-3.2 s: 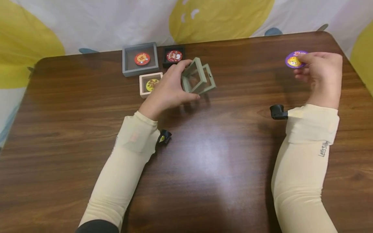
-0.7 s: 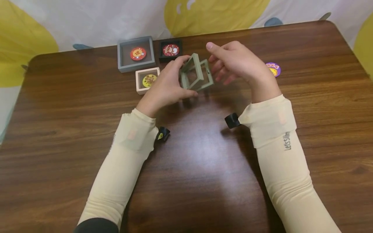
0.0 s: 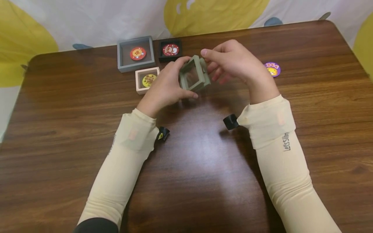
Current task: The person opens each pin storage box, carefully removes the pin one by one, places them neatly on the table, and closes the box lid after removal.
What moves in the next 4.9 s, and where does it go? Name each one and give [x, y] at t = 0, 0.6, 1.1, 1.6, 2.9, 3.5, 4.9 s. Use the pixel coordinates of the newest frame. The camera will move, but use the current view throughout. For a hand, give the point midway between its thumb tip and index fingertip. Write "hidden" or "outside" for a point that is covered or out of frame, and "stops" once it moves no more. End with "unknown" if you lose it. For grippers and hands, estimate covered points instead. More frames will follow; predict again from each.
green square pin display box: [194, 74] [193, 76] [192, 76] [192, 76] [185, 77] [186, 79] [185, 76]
left hand: [191, 80] [191, 80] [191, 80] [191, 81] [180, 81] [180, 82] [161, 83]
right hand: [199, 63] [196, 67] [196, 70] [197, 71] [192, 79] [190, 82] [194, 83]

